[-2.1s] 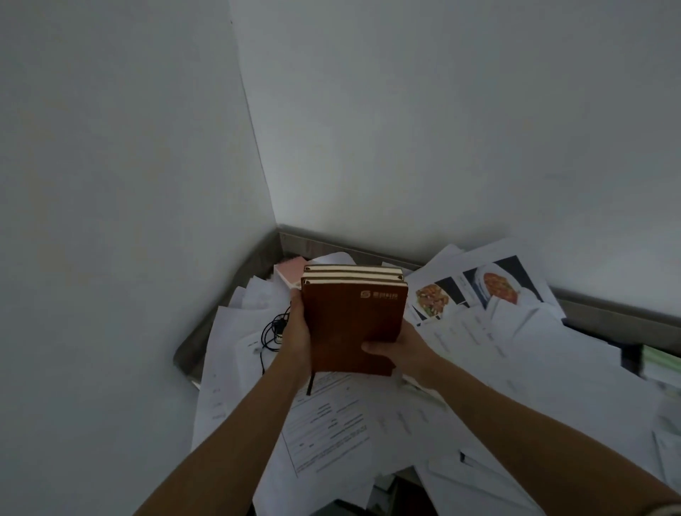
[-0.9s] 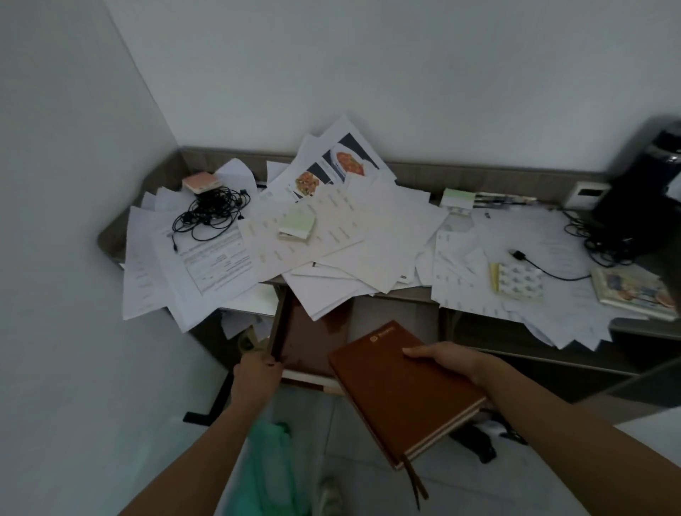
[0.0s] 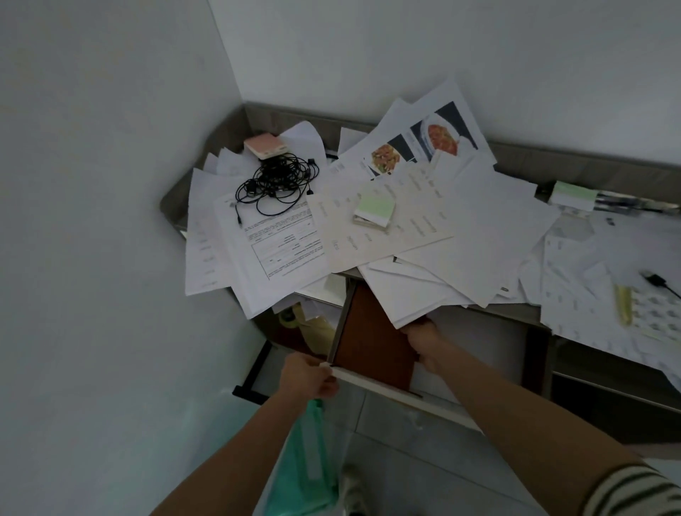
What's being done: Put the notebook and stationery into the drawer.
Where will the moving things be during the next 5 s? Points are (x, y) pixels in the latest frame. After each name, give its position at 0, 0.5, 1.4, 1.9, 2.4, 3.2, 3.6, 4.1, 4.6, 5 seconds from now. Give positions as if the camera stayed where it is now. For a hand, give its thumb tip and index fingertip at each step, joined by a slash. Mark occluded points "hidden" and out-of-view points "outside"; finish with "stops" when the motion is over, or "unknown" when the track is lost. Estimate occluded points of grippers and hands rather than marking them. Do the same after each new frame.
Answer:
green spiral notebook: outside outside outside outside outside (642, 264) (654, 253) (569, 234) (517, 235) (492, 231)
patterned yellow sticky note pad: (651, 312) (651, 312) (651, 312) (675, 323) outside (522, 244) (539, 216) (543, 233) (496, 231) (475, 229)
green sticky note pad: (574, 198) (574, 198) (574, 198) (574, 198) (574, 198) (574, 198) (574, 198) (574, 198) (574, 198) (554, 198)
left hand: (327, 375)/(324, 371) (329, 354)/(319, 361) (582, 288)/(572, 282) outside/(636, 306) outside (524, 251)/(508, 246) (549, 210)/(537, 210) (536, 225)/(521, 212) (492, 227)/(500, 229) (471, 219)/(482, 225)
right hand: (397, 325)/(396, 327) (409, 330)/(428, 325) outside outside outside (648, 260)/(647, 254) (673, 246)/outside (584, 219)/(571, 218) (573, 206)/(570, 211) (553, 209)/(574, 203)

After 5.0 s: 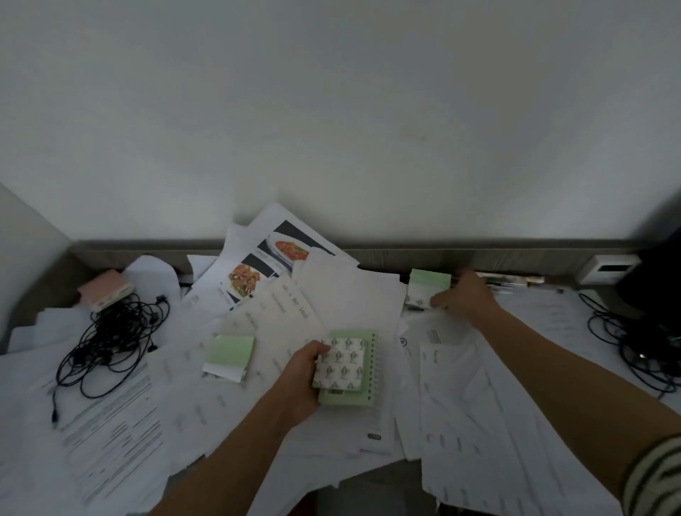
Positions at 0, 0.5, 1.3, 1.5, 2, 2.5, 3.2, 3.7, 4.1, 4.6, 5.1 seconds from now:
green spiral notebook: (353, 371) (318, 374) (115, 446) (94, 453) (101, 452) (81, 453) (74, 431) (61, 442) (77, 499) outside hidden
patterned yellow sticky note pad: (340, 364) (309, 359) (101, 450) (82, 454) (93, 452) hidden hidden hidden hidden hidden hidden
green sticky note pad: (428, 288) (356, 321) (125, 410) (103, 419) (112, 417) hidden hidden hidden hidden hidden hidden
green sticky note pad: (229, 356) (229, 356) (228, 356) (229, 356) (109, 373) (106, 418) (95, 411) (81, 409) (94, 438) hidden hidden
pink cartoon notepad: (105, 289) (105, 289) (105, 289) (105, 289) (105, 289) (105, 289) (94, 276) (86, 359) (133, 424) outside outside
left hand: (332, 353)/(350, 351) (301, 352)/(323, 343) (113, 421)/(131, 410) (93, 429)/(107, 420) (75, 422)/(112, 406) (80, 419)/(104, 407) (69, 416)/(85, 404) (50, 412)/(83, 401) (70, 419)/(115, 415) outside outside
right hand: (427, 305)/(449, 288) (363, 327)/(371, 316) (220, 367)/(239, 331) (215, 385)/(244, 331) (124, 363)/(113, 349) (110, 357)/(115, 345) (93, 294)/(116, 290) (86, 338)/(78, 335) (112, 396)/(120, 395) (329, 503)/(326, 479) outside

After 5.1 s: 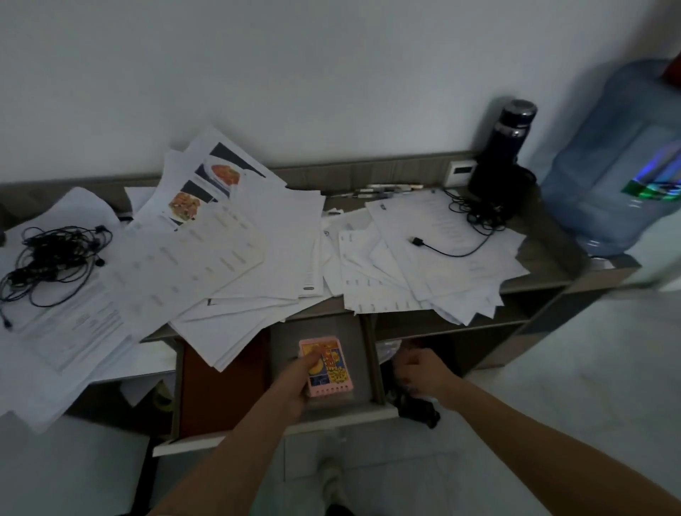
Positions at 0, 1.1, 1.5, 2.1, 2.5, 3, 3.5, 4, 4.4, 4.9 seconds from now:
pink cartoon notepad: (325, 366) (356, 382) stops
tangled black earphones: (55, 259) (55, 259) (55, 259) (67, 251) (84, 252) (48, 206) (208, 285) (322, 349) (334, 371) (305, 365)
left hand: (325, 356)/(329, 361) (313, 382)/(312, 369) (225, 326)/(233, 319) (75, 264)/(39, 247) (75, 256)/(49, 239) (1, 194)/outside (178, 289)/(181, 264) (286, 389)/(276, 375) (307, 374)/(300, 357) (227, 406)/(227, 394)
right hand: (401, 376)/(396, 379) (379, 367)/(375, 371) (312, 288)/(312, 283) (165, 246)/(170, 230) (162, 257)/(175, 235) (172, 261)/(181, 237) (229, 271)/(231, 263) (372, 331)/(371, 338) (372, 356)/(365, 361) (308, 360)/(316, 334)

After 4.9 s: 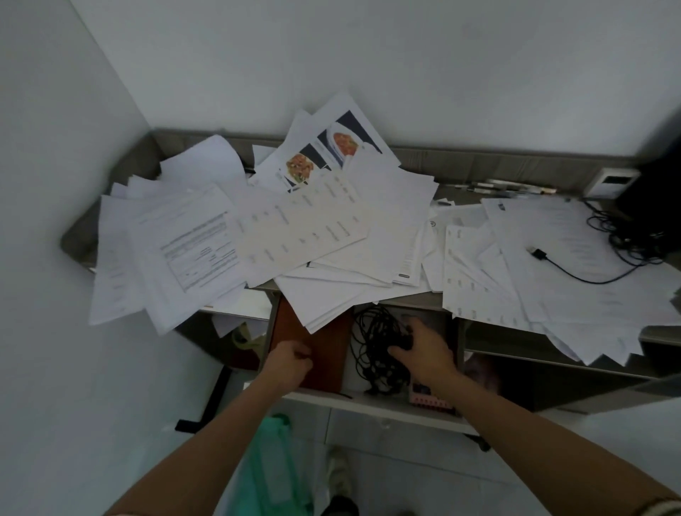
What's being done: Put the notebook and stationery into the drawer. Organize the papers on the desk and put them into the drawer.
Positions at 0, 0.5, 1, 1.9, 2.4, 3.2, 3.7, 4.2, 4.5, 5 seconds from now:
desk drawer with white front: (364, 364) (364, 364) (364, 364) (364, 364) (364, 364) (364, 364) (364, 364) (357, 361) (357, 353) (363, 340)
black USB cable: (628, 241) (628, 241) (628, 241) (612, 222) (609, 188) (390, 331) (386, 329) hidden hidden hidden
left hand: (306, 366)/(307, 355) (316, 340)/(317, 339) (428, 260)/(428, 258) (474, 261)/(463, 249) (462, 257)/(448, 249) (306, 396)/(301, 392) (299, 397)/(296, 387) (295, 399)/(300, 392) (296, 385)/(291, 377) (298, 336)/(304, 270)
right hand: (388, 346)/(400, 323) (375, 344)/(374, 324) (515, 285)/(520, 277) (616, 243)/(610, 220) (598, 195)/(610, 177) (388, 348)/(390, 329) (385, 356)/(393, 319) (395, 438)/(403, 409) (411, 395)/(423, 383) (413, 361)/(437, 293)

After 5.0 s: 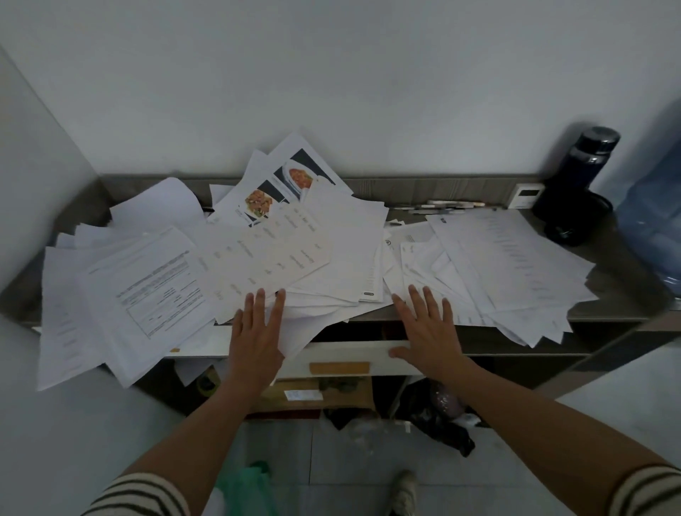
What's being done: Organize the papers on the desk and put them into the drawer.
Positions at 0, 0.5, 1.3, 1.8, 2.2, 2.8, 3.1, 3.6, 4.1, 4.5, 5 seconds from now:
desk drawer with white front: (340, 356) (339, 338) (359, 328) (359, 328) hidden hidden hidden hidden hidden hidden hidden
stack of handwritten papers: (498, 261) (498, 261) (498, 261) (499, 259) (500, 263) (524, 275) (529, 295) (533, 287) (523, 292) (524, 271) (493, 285)
left hand: (277, 361)/(278, 295) (274, 349)/(277, 318) (413, 288)/(404, 275) (479, 250)/(457, 256) (478, 253)/(468, 251) (463, 257)/(450, 252) (478, 274)/(474, 279) (448, 245)/(433, 238) (476, 276)/(465, 275) (499, 258)/(498, 256) (476, 259)/(471, 264)
right hand: (389, 368)/(402, 302) (388, 337)/(406, 303) (500, 261)/(505, 254) (527, 260)/(538, 246) (534, 249)/(545, 239) (582, 274)/(578, 281) (573, 277)/(582, 282) (590, 285)/(583, 283) (571, 277)/(571, 276) (576, 262)/(574, 268) (536, 261)/(536, 246)

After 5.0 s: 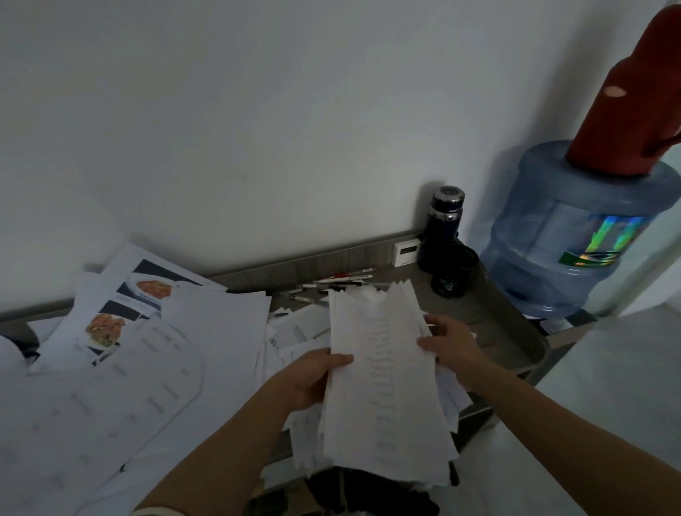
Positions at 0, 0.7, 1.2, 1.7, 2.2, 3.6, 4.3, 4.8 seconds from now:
stack of handwritten papers: (383, 380) (283, 398) (271, 391) (270, 400) (295, 394) (286, 413) (306, 422) (308, 417)
worksheet with rows of words: (306, 431) (366, 379) (345, 345) (305, 333) (289, 382) (299, 428) (259, 472) (264, 468)
printed appliance manual: (298, 328) (298, 328) (298, 328) (327, 322) (348, 318) (256, 354) (300, 385) (299, 388)
loose pile of word sheets: hidden (388, 366) (388, 366) (388, 366) (388, 366) (388, 366) (394, 347) (397, 358)
left hand: (355, 361)/(357, 359) (245, 404)/(244, 397) (233, 405)/(230, 396) (211, 356)/(238, 357) (249, 394)/(245, 391) (233, 377)/(251, 376) (263, 398)/(260, 396) (271, 392)/(264, 390)
right hand: (418, 344)/(416, 322) (367, 367)/(360, 323) (357, 340)/(358, 323) (327, 329)/(330, 322) (372, 311)/(393, 307) (337, 368)/(336, 374) (398, 346)/(413, 316) (392, 334)/(408, 326)

